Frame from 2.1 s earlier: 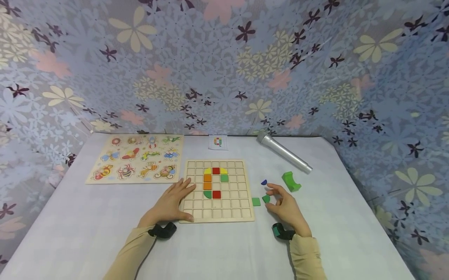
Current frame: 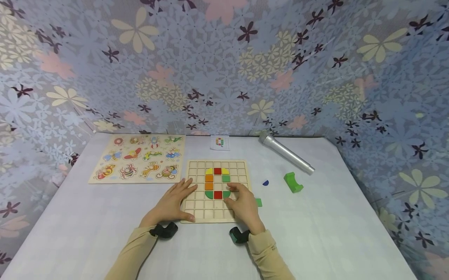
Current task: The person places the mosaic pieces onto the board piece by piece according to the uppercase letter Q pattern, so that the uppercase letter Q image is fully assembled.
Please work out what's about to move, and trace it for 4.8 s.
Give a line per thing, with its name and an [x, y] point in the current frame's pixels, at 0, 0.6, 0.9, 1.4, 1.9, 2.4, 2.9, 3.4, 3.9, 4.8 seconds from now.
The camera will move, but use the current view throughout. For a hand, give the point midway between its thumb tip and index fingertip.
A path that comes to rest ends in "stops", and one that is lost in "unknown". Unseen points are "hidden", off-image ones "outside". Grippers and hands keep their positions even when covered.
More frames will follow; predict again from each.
light green square mosaic piece: [258, 202] [258, 202] [258, 202] [257, 201] [248, 192] [228, 184] stops
blue semicircle mosaic piece: [266, 183] [266, 183] [266, 183] [266, 183] [266, 183] [266, 183] [266, 183] [265, 183] [263, 183] [245, 185]
right hand: [232, 191] [266, 194] [266, 199] [266, 199] [256, 190] [235, 182] [233, 183] [255, 177] [272, 180] [250, 182]

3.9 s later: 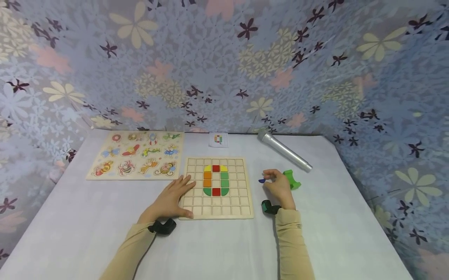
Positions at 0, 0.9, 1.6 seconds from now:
blue semicircle mosaic piece: [262, 180] [244, 182] [226, 199]
right hand: [270, 178] [249, 180] [230, 196]

